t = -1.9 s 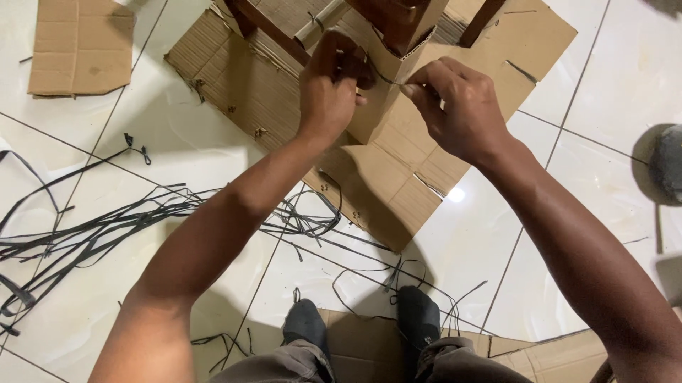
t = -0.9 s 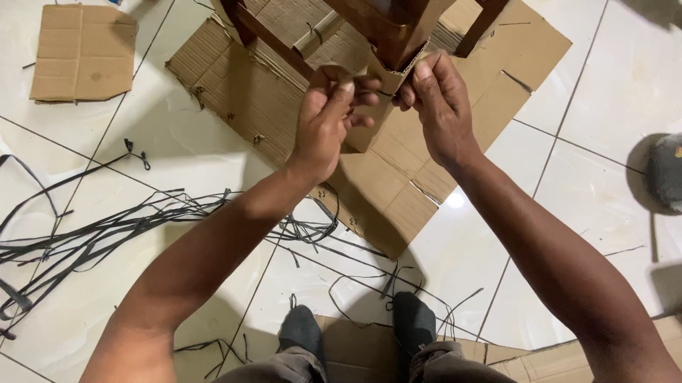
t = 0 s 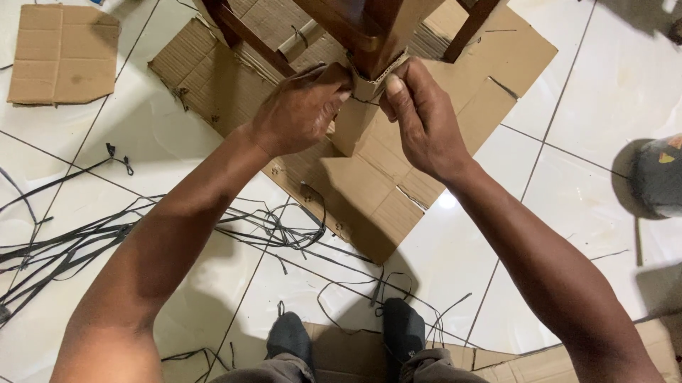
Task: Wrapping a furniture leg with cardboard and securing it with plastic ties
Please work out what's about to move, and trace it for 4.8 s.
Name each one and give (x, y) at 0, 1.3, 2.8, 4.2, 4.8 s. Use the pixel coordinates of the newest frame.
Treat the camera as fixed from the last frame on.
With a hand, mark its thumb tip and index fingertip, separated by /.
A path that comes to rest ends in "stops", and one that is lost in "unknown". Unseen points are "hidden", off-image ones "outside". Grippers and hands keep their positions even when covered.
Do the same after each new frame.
left hand: (344, 95)/(347, 88) (353, 108)/(354, 113) (362, 108)/(362, 106) (361, 105)/(368, 101) (353, 95)/(345, 107)
right hand: (389, 83)/(389, 97) (378, 113)/(370, 107) (383, 105)/(380, 106) (374, 108)/(371, 106) (390, 112)/(396, 115)

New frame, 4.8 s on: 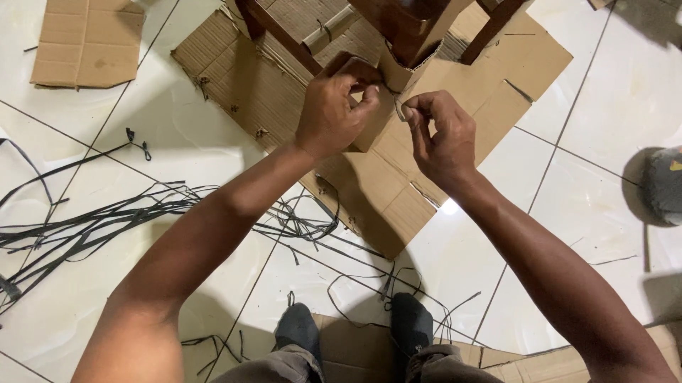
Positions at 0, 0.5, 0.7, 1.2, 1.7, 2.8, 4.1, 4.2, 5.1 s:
black plastic tie: (337, 213) (337, 213) (337, 213) (337, 213) (337, 213) (322, 172) (367, 159) (375, 152) (378, 109)
left hand: (371, 89)/(362, 101) (373, 87)/(363, 92) (373, 86)/(373, 84) (355, 96)/(351, 98) (313, 172)/(316, 170) (340, 160)/(334, 146) (353, 156)/(351, 157) (349, 144)/(351, 143) (385, 115)/(380, 94)
right hand: (407, 107)/(413, 110) (398, 122)/(404, 133) (396, 128)/(402, 137) (405, 128)/(411, 137) (382, 188)/(381, 185) (358, 185)/(352, 184) (381, 155)/(383, 164) (394, 152)/(397, 156) (379, 118)/(392, 108)

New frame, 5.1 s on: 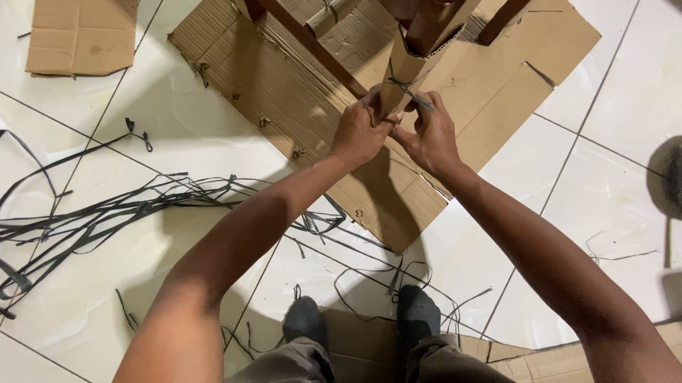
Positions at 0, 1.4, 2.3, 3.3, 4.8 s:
black plastic tie: (392, 119) (422, 83) (385, 91) (396, 128) (383, 123)
left hand: (397, 116)/(393, 91) (391, 119)/(399, 80) (362, 90)/(365, 93) (396, 116)/(390, 132) (375, 145)/(375, 145)
right hand: (391, 119)/(405, 108) (439, 74)/(433, 74) (425, 93)/(424, 100) (399, 146)/(397, 140) (388, 124)/(385, 122)

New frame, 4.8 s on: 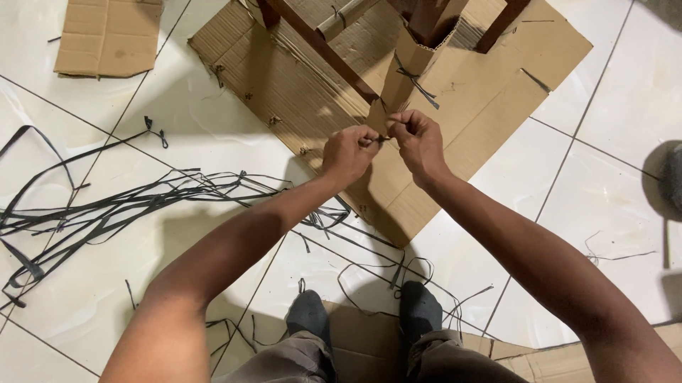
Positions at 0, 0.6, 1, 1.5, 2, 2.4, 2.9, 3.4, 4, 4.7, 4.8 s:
left hand: (378, 144)/(378, 144) (378, 135)/(378, 134) (373, 119)/(378, 125) (376, 104)/(384, 127) (386, 127)/(389, 129) (382, 132)/(376, 135) (363, 116)/(366, 111) (380, 119)/(382, 121) (377, 125)/(384, 136) (368, 115)/(374, 130) (369, 124)/(378, 134)
right hand: (390, 123)/(387, 121) (393, 136)/(388, 129) (392, 132)/(392, 131) (395, 132)/(391, 135) (393, 129)/(392, 135) (393, 137)/(393, 133) (418, 115)/(420, 115) (415, 120)/(407, 118) (414, 114)/(402, 118) stops

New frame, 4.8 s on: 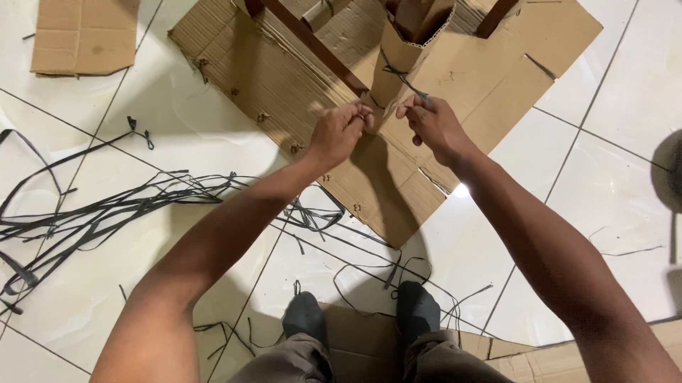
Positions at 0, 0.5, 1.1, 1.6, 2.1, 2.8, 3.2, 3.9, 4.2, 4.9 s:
black plastic tie: (380, 107) (387, 115) (389, 118) (388, 121) (383, 114) stops
left hand: (362, 118)/(372, 129) (382, 130)/(383, 130) (384, 133)/(388, 129) (375, 138)/(386, 135) (368, 133)/(373, 131) (381, 114)/(381, 128) (379, 114)/(380, 126) (380, 116)/(377, 128) (377, 122)/(384, 116) (381, 122)/(382, 120)
right hand: (409, 112)/(397, 114) (393, 134)/(395, 139) (402, 118)/(405, 121) (397, 121)/(392, 122) (396, 118)/(390, 115) (392, 120)/(390, 118) (391, 116)/(395, 113) (389, 120)/(387, 117) stops

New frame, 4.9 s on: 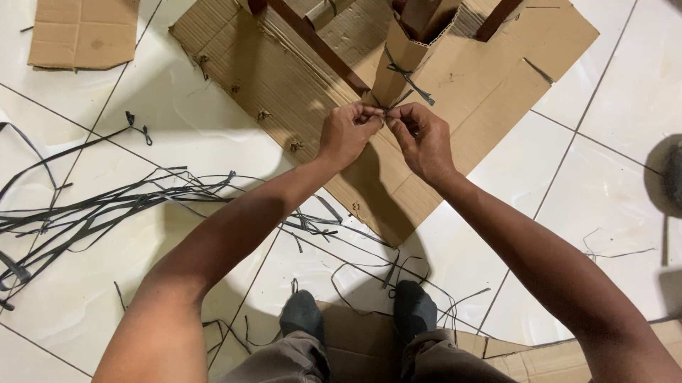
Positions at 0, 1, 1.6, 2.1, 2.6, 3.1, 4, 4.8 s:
black plastic tie: (386, 111) (391, 114) (391, 112) (406, 117) stops
black plastic tie: hidden hidden (326, 210) (326, 210) (326, 212) (315, 224) (309, 217) (263, 285)
left hand: (382, 120)/(382, 119) (371, 108)/(370, 104) (352, 121)/(349, 121) (313, 174)/(315, 173) (307, 219)/(311, 219) (302, 198)/(308, 196) (289, 188)/(296, 178) (194, 300)/(199, 293)
right hand: (391, 121)/(390, 118) (405, 128)/(407, 131) (413, 147)/(417, 151) (383, 202)/(384, 200) (353, 241)/(350, 238) (350, 268)/(347, 269) (355, 280)/(359, 288) (327, 267)/(337, 261)

